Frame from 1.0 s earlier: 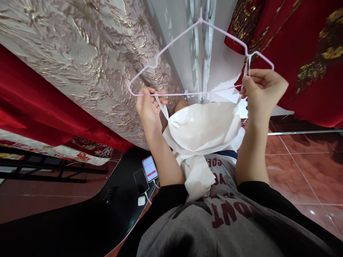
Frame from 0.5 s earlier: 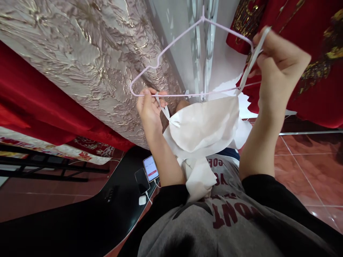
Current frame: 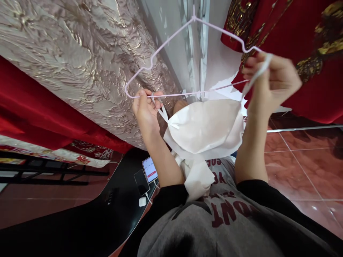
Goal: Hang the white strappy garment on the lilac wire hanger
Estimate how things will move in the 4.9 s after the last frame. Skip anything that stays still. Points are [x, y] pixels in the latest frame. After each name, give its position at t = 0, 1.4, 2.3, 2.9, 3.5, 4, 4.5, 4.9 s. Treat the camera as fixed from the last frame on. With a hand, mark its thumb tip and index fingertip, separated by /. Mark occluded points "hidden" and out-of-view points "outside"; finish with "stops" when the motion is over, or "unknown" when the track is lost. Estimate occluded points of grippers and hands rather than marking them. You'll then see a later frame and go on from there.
left hand: [141, 90]/[149, 96] [131, 87]/[144, 95] [143, 93]/[139, 95] [138, 92]/[129, 93] [161, 85]/[164, 87] [119, 89]/[111, 79] [142, 90]/[148, 93] [138, 89]/[146, 95]
right hand: [256, 70]/[256, 63] [219, 84]/[223, 70] [254, 55]/[253, 59] [202, 97]/[197, 92] [202, 99]/[200, 96] [205, 98]/[202, 96] [230, 80]/[234, 70] [236, 74]/[236, 77]

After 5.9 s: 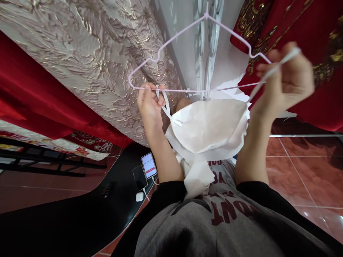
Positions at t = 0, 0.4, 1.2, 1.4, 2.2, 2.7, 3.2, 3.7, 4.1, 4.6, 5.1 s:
white strappy garment: [207, 134] [201, 133] [202, 134] [204, 134] [207, 134] [204, 134] [203, 134] [205, 133] [201, 132] [203, 134] [204, 135]
left hand: [147, 79]/[154, 90] [141, 91]/[135, 86] [128, 73]/[142, 76] [121, 82]/[149, 92] [122, 76]/[149, 95] [131, 76]/[151, 94] [171, 90]/[173, 97] [133, 75]/[155, 65] [101, 87]/[125, 80] [169, 82]/[169, 80] [168, 82]/[165, 84]
right hand: [266, 71]/[275, 54] [228, 81]/[228, 66] [214, 94]/[217, 94] [219, 87]/[222, 87] [254, 61]/[267, 54] [217, 90]/[212, 87] [205, 97]/[201, 95] [208, 95]/[204, 95] [209, 95]/[205, 95] [223, 85]/[220, 82] [252, 71]/[248, 77]

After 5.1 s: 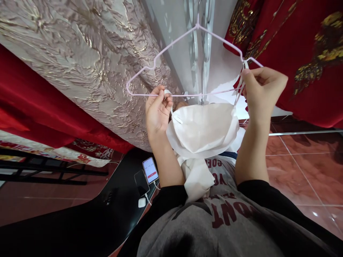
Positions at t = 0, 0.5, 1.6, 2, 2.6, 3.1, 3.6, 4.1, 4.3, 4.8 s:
lilac wire hanger: [198, 64] [200, 64] [204, 63] [204, 63] [201, 62] [201, 62] [201, 63] [204, 64] stops
left hand: [165, 88]/[162, 90] [170, 91]/[164, 92] [163, 86]/[135, 69] [160, 69]/[154, 56] [154, 85]/[167, 93] [158, 85]/[166, 96] [146, 88]/[156, 98] [163, 90]/[160, 88] [166, 85]/[155, 76] [128, 97]/[131, 89]
right hand: [245, 74]/[241, 80] [271, 74]/[286, 46] [224, 89]/[228, 68] [219, 92]/[224, 74] [252, 78]/[261, 70] [255, 57]/[257, 45] [206, 99]/[200, 97] [211, 97]/[209, 99] stops

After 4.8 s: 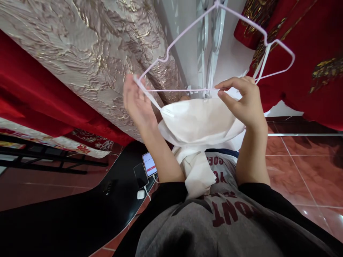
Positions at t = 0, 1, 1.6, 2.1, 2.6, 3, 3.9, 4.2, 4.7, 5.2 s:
white strappy garment: [201, 131] [210, 128] [201, 132] [202, 128] [204, 132] [208, 132] [205, 132] stops
left hand: [128, 87]/[132, 78] [140, 71]/[161, 89] [154, 79]/[163, 86] [152, 72]/[129, 58] [136, 74]/[151, 76] [156, 73]/[166, 80] [158, 78]/[163, 82] [135, 85]/[123, 77] [172, 78]/[175, 87] [169, 70]/[179, 75]
right hand: [218, 94]/[215, 92] [290, 43]/[290, 48] [223, 85]/[214, 72] [234, 85]/[223, 70] [230, 91]/[216, 75] [267, 82]/[275, 56] [207, 94]/[204, 93] [207, 97]/[201, 94] [213, 95]/[207, 96] [211, 95]/[205, 97]

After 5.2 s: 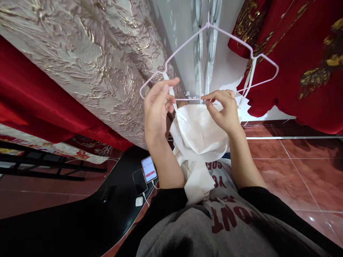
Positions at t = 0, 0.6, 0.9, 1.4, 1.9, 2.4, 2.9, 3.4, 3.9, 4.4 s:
white strappy garment: [200, 137] [200, 136] [203, 136] [205, 132] [198, 138] [197, 137] [202, 136] [199, 137] [205, 136] [199, 136]
left hand: [166, 81]/[176, 84] [154, 88]/[163, 94] [157, 85]/[167, 95] [155, 84]/[165, 95] [160, 87]/[170, 95] [146, 100]/[125, 91] [167, 73]/[159, 59] [147, 85]/[144, 84] [157, 75]/[170, 81] [159, 88]/[161, 93]
right hand: [206, 102]/[201, 103] [206, 102]/[199, 101] [250, 82]/[256, 69] [283, 57]/[297, 32] [208, 96]/[208, 82] [215, 98]/[215, 83] [213, 98]/[213, 86] [207, 101]/[208, 90] [204, 101]/[206, 92] [212, 98]/[214, 87]

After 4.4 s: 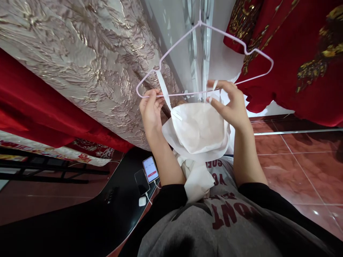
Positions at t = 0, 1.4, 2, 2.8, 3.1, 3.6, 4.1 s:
white strappy garment: [197, 135] [196, 135] [196, 134] [201, 135] [206, 133] [199, 134] [204, 135]
left hand: [155, 89]/[157, 94] [154, 97]/[165, 109] [142, 98]/[136, 88] [156, 86]/[158, 91] [157, 88]/[159, 91] [137, 96]/[141, 90] [156, 70]/[159, 75]
right hand: [208, 96]/[210, 85] [204, 95]/[200, 97] [203, 99]/[198, 98] [246, 62]/[244, 46] [290, 70]/[303, 54] [214, 91]/[211, 83] [216, 92]/[215, 87]

